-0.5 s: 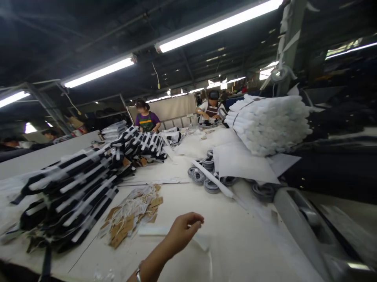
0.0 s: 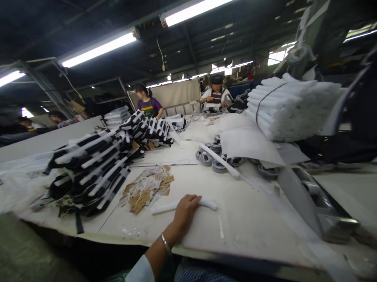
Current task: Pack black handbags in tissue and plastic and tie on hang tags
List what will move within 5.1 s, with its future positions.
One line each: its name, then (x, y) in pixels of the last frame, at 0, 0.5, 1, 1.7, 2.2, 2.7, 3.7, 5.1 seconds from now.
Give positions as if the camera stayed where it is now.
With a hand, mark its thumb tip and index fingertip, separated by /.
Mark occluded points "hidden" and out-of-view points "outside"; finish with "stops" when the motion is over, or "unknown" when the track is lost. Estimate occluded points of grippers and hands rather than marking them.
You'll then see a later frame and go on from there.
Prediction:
black handbag with gold clasp: hidden (250, 188) (234, 248) (219, 215) (218, 217) (219, 210) stops
white foam tube: (184, 204) (195, 177) stops
left hand: (199, 204)/(204, 198) (187, 179)/(190, 172) (186, 232)/(180, 215) (203, 178)/(203, 172) (212, 171)/(211, 173) (215, 215)/(217, 191) (211, 245)/(225, 231) (213, 244)/(224, 229)

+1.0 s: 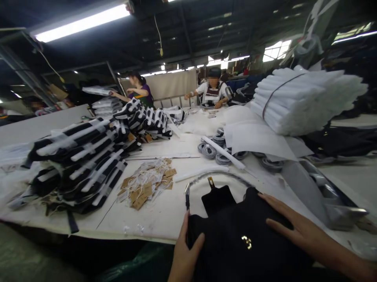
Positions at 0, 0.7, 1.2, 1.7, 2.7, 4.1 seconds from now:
black handbag with gold clasp: (244, 239) (227, 208) (225, 209) (229, 203) stops
left hand: (198, 226)/(187, 208) (211, 171)/(210, 165) (219, 163)/(217, 165) (231, 209)/(231, 183) (222, 237)/(238, 224) (225, 236)/(237, 221)
right hand: (264, 219)/(257, 194) (245, 213)/(236, 201) (247, 213)/(239, 201) (252, 233)/(243, 198) (235, 209)/(229, 205) (250, 179)/(239, 164)

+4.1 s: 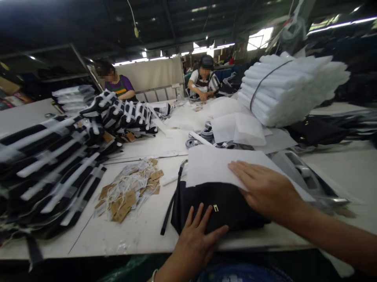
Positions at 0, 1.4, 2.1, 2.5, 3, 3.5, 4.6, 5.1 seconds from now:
white tissue sheet: (236, 168) (221, 198) (214, 201) (214, 203) (214, 203) (215, 207) (214, 207) (213, 193)
left hand: (216, 243)/(228, 227) (214, 218)/(220, 202) (210, 220)/(212, 205) (210, 221)/(212, 206) (211, 222)/(213, 206) (210, 228)/(213, 206) (208, 237)/(211, 212) (199, 196)/(202, 190)
right hand: (241, 182)/(229, 166) (215, 226)/(206, 204) (230, 209)/(214, 207) (230, 211)/(215, 212) (237, 211)/(216, 205) (232, 215)/(218, 201) (235, 214)/(216, 206) (227, 198)/(219, 187)

